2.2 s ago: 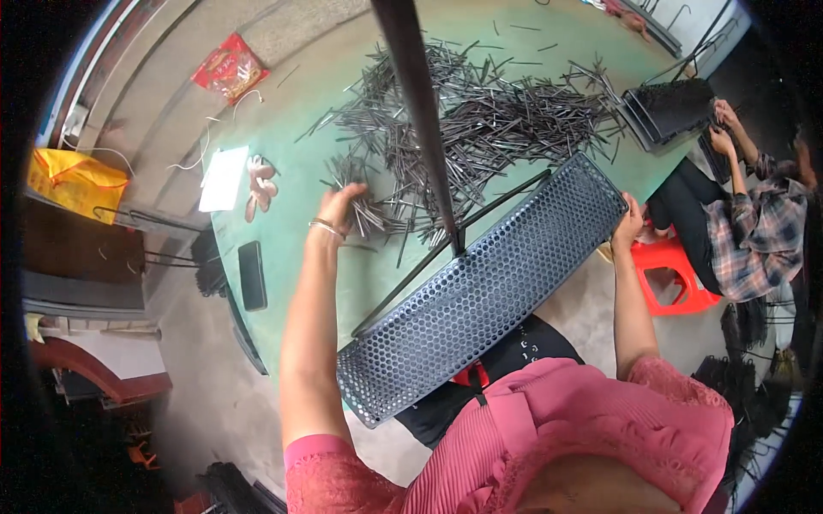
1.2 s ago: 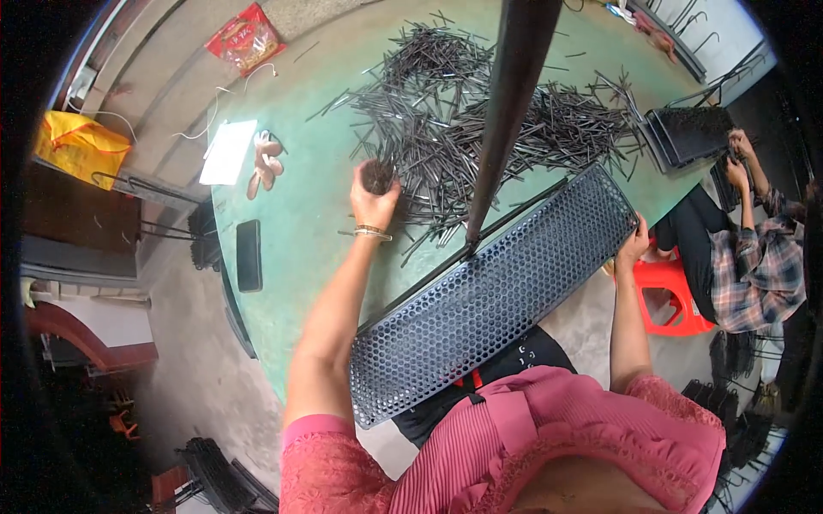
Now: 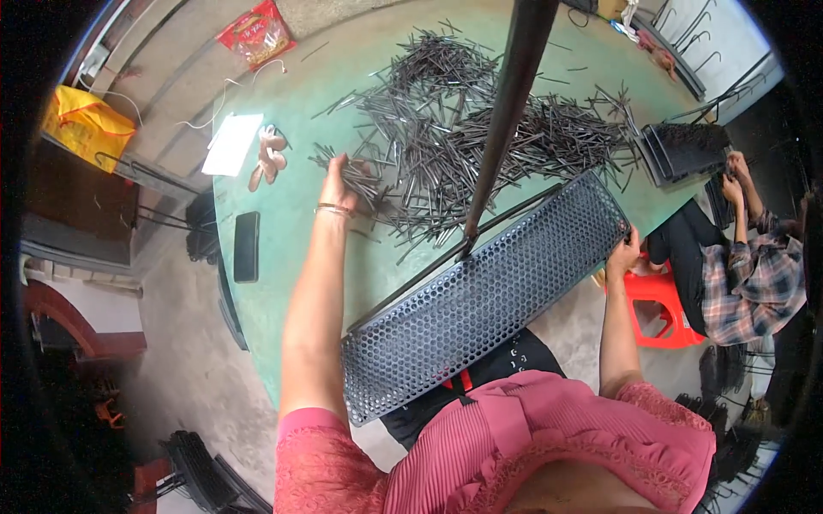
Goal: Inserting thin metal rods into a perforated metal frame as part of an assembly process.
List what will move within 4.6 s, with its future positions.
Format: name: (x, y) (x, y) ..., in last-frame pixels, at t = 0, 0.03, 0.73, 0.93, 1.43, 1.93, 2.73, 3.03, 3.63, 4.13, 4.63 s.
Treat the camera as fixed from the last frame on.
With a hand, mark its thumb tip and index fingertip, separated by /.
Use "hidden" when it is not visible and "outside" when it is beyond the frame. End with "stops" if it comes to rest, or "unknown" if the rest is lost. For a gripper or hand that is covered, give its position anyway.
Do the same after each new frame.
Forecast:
bundle of thin metal rods: (354, 177) (354, 179) (292, 211) (312, 220) (336, 197) (313, 228) (415, 387) (423, 393) (402, 410) (388, 413) (380, 411)
perforated metal frame: (489, 302) (489, 303) (488, 296) (488, 296) (490, 296) (486, 291) (463, 266) (466, 288) stops
few thin metal rods: hidden hidden hidden hidden hidden hidden hidden hidden (390, 384) (371, 381) (349, 368)
left hand: (344, 152)/(352, 156) (342, 151)/(352, 155) (309, 200)/(299, 201) (297, 202)/(298, 206) (352, 195)/(338, 193) (309, 207)/(315, 208) (415, 378)/(419, 356) (424, 382)/(428, 360) (400, 394)/(407, 385) (380, 395)/(386, 383) (372, 396)/(378, 383)
right hand: (622, 231)/(627, 224) (622, 231)/(627, 224) (624, 227)/(629, 220) (624, 226)/(629, 219) (624, 226)/(628, 220) (627, 230)/(633, 222) (624, 215)/(635, 205) (452, 331)/(442, 326) (383, 376)/(388, 369) (357, 368)/(368, 367) (332, 346)/(335, 341)

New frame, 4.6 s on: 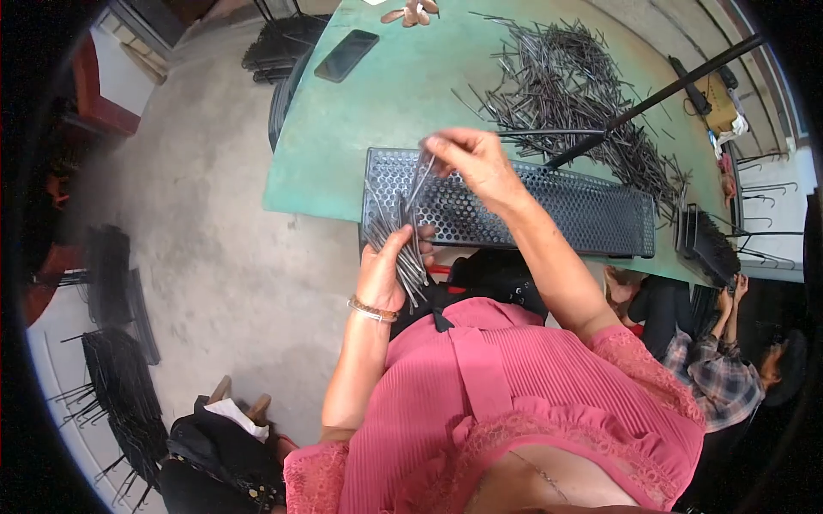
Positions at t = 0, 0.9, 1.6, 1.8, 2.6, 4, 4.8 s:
few thin metal rods: (420, 177) (386, 138) (383, 142) (378, 146) (379, 150) stops
left hand: (408, 228)/(416, 222) (408, 236)/(419, 233) (414, 248)/(422, 250) (414, 248)/(425, 249) (421, 249)/(426, 249) (421, 251)/(420, 244) (412, 230)/(414, 223)
right hand: (431, 142)/(424, 147) (401, 120)/(402, 114) (393, 129)/(393, 120) (385, 134)/(384, 124) (383, 139)/(384, 134) (387, 143)/(387, 136) (419, 216)/(421, 216)

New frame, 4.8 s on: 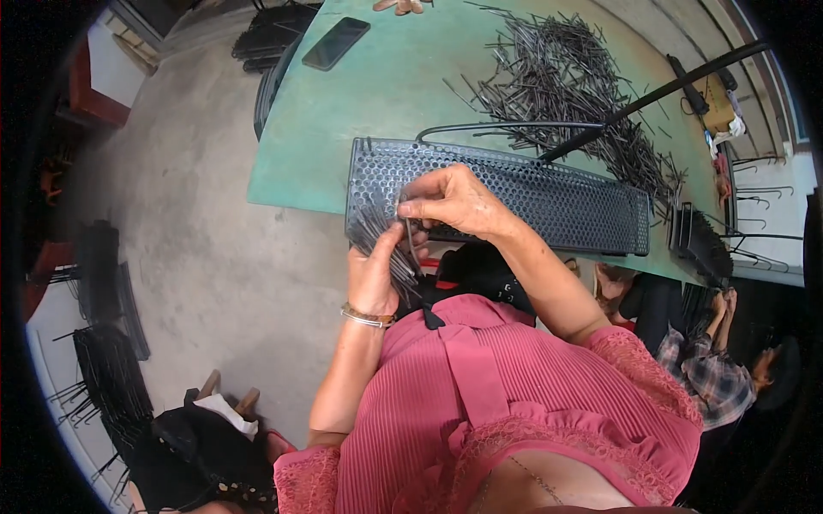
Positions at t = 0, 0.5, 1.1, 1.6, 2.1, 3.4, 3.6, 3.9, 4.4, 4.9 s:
bundle of thin metal rods: (386, 244) (386, 239) (395, 257) (391, 264) (393, 260) (401, 263) (400, 264) (399, 261) (401, 259) (405, 251)
few thin metal rods: (409, 234) (409, 210) (389, 133) (382, 141) (382, 145) hidden hidden hidden hidden hidden
few thin metal rods: hidden hidden hidden hidden hidden (403, 138) (399, 143) (392, 145) (390, 147) hidden
left hand: (397, 225)/(401, 218) (403, 227)/(410, 224) (406, 242)/(416, 241) (401, 246)/(413, 248) (409, 246)/(411, 243) (412, 248)/(423, 243) (413, 250)/(422, 247) (415, 249)/(422, 241) (416, 246)/(424, 237) (425, 240)/(433, 233)
right hand: (405, 211)/(407, 210) (409, 189)/(404, 184) (400, 111)/(403, 105) (388, 131)/(391, 118) (391, 139)/(390, 126) (408, 120)/(409, 109) (402, 128)/(403, 113) (402, 140)/(397, 123) (396, 146)/(390, 130) (422, 158)/(416, 163)

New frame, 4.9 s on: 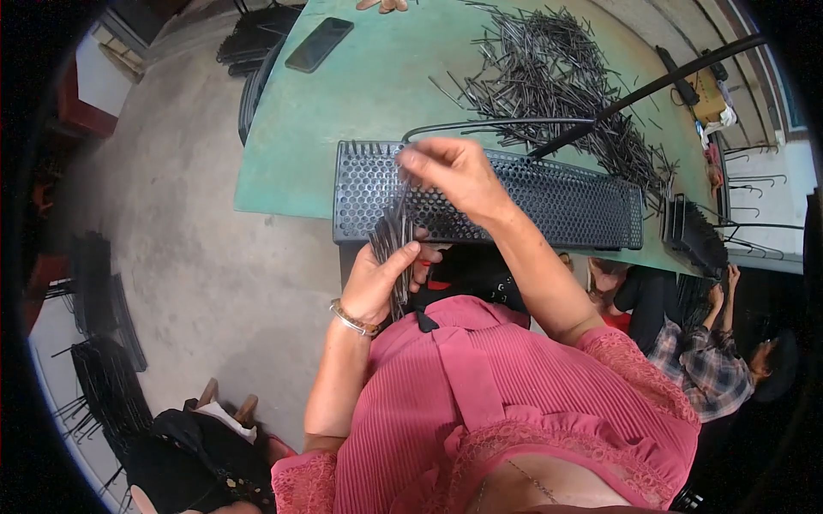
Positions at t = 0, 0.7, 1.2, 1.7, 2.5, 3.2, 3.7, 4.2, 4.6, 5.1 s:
bundle of thin metal rods: (393, 256) (399, 263) (386, 249) (406, 250) (404, 249) (409, 254) (409, 251) (414, 248) (418, 253) (418, 252)
left hand: (413, 244)/(421, 236) (413, 255)/(422, 250) (400, 238)/(410, 231) (424, 240)/(434, 227) (421, 239)/(428, 227) (423, 246)/(432, 236) (422, 242)/(431, 227) (433, 239)/(440, 224) (434, 243)/(444, 235) (433, 244)/(443, 237)
right hand: (407, 160)/(401, 165) (396, 132)/(395, 115) (395, 169)/(397, 168) (420, 194)/(414, 202) (427, 125)/(433, 113) (413, 141)/(414, 128) (410, 141)/(410, 126) (433, 181)/(429, 187) (446, 132)/(449, 118) (433, 136)/(433, 121)

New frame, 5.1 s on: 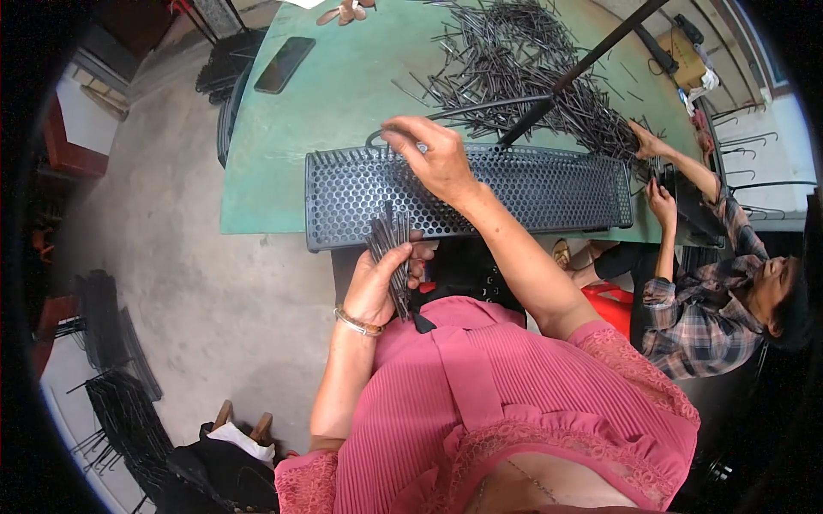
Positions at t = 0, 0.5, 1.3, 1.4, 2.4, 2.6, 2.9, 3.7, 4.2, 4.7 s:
left hand: (406, 244)/(417, 236) (405, 245)/(416, 236) (397, 236)/(410, 226) (395, 235)/(409, 225) (413, 240)/(425, 234) (414, 242)/(426, 237) (411, 244)/(423, 238) (411, 244)/(423, 239) (410, 247)/(424, 241) (417, 235)/(431, 224)
right hand: (391, 139)/(390, 124) (390, 144)/(391, 129) (396, 164)/(400, 154) (396, 171)/(401, 162) (422, 130)/(424, 117) (417, 133)/(419, 122) (408, 146)/(409, 130) (389, 151)/(391, 146) (397, 144)/(399, 139) (409, 204)/(410, 214)

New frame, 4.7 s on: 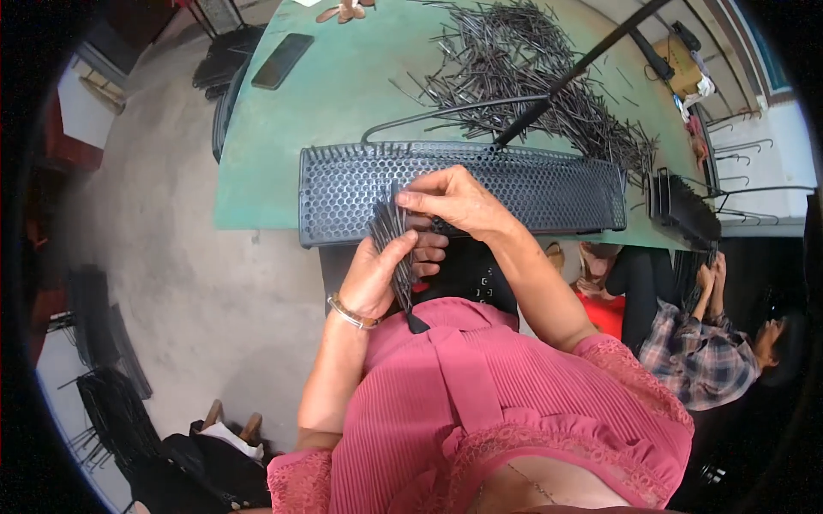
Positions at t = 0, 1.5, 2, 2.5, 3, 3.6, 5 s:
bundle of thin metal rods: (393, 244) (248, 177) (282, 198) (407, 231) (415, 233) (410, 232) (418, 243)
few thin metal rods: hidden hidden hidden (427, 211) (440, 215) (456, 141) (434, 148)
left hand: (411, 232)/(425, 222) (261, 167)/(264, 164) (290, 195)/(301, 191) (430, 224)/(440, 223) (432, 221)/(441, 218) (426, 223)/(435, 221) (438, 236)/(444, 231)
right hand: (403, 201)/(404, 211) (431, 139)/(432, 129) (432, 151)/(435, 138) (431, 197)/(426, 202) (446, 189)/(439, 193) (473, 130)/(471, 119) (438, 139)/(439, 129)

